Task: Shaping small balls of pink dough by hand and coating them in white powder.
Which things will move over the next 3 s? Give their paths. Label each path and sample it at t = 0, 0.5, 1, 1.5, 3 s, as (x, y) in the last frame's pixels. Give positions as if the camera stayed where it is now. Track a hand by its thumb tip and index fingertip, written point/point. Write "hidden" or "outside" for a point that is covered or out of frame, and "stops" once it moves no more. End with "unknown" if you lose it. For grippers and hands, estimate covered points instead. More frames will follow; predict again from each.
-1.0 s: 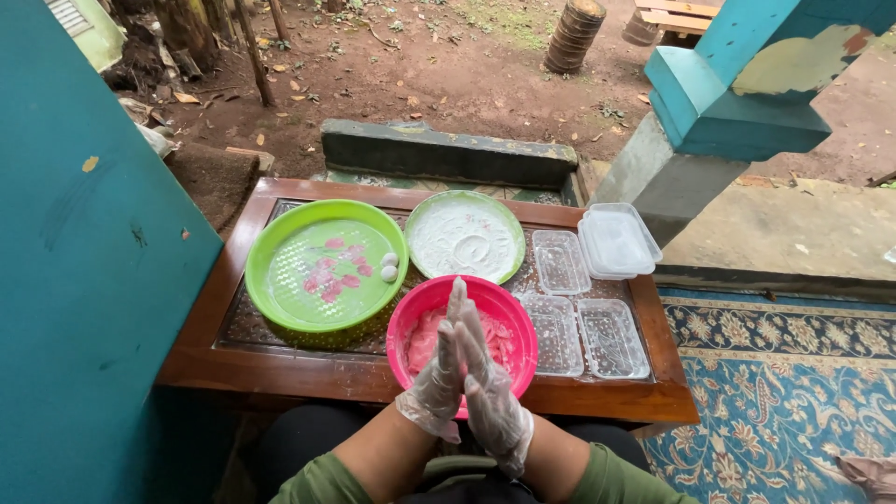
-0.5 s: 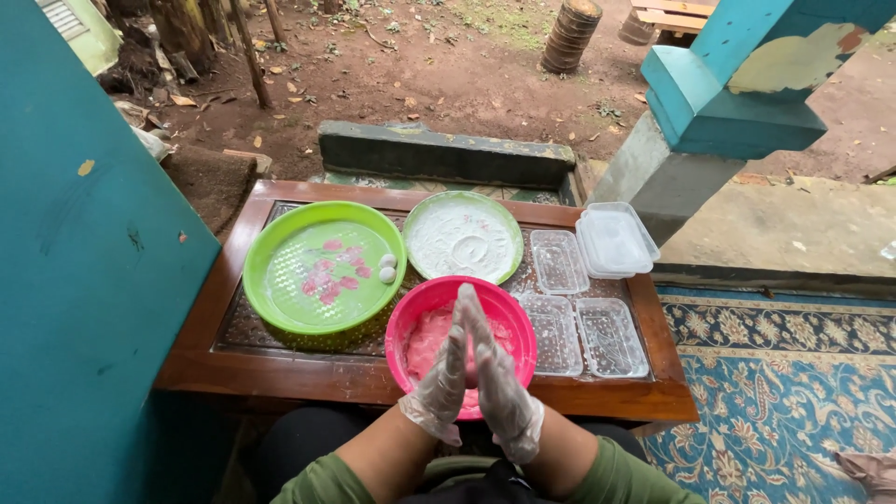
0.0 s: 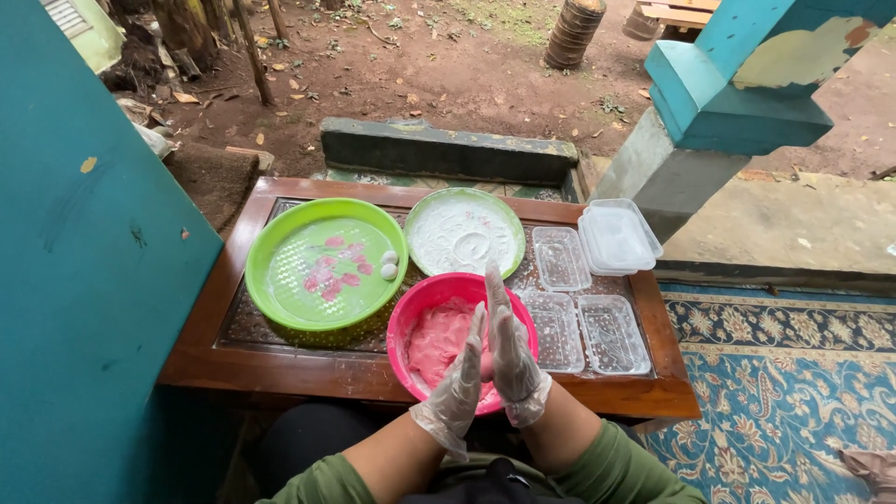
small pink dough ball: (486, 365) (483, 364) hidden hidden (508, 298)
left hand: (486, 312)/(499, 292) (457, 338)/(473, 303) (447, 325)/(466, 287) (439, 314)/(464, 286) (364, 337)/(371, 335)
right hand: (483, 378)/(505, 313) (477, 328)/(483, 302) (473, 346)/(475, 301) (468, 356)/(465, 312) (530, 263)/(503, 267)

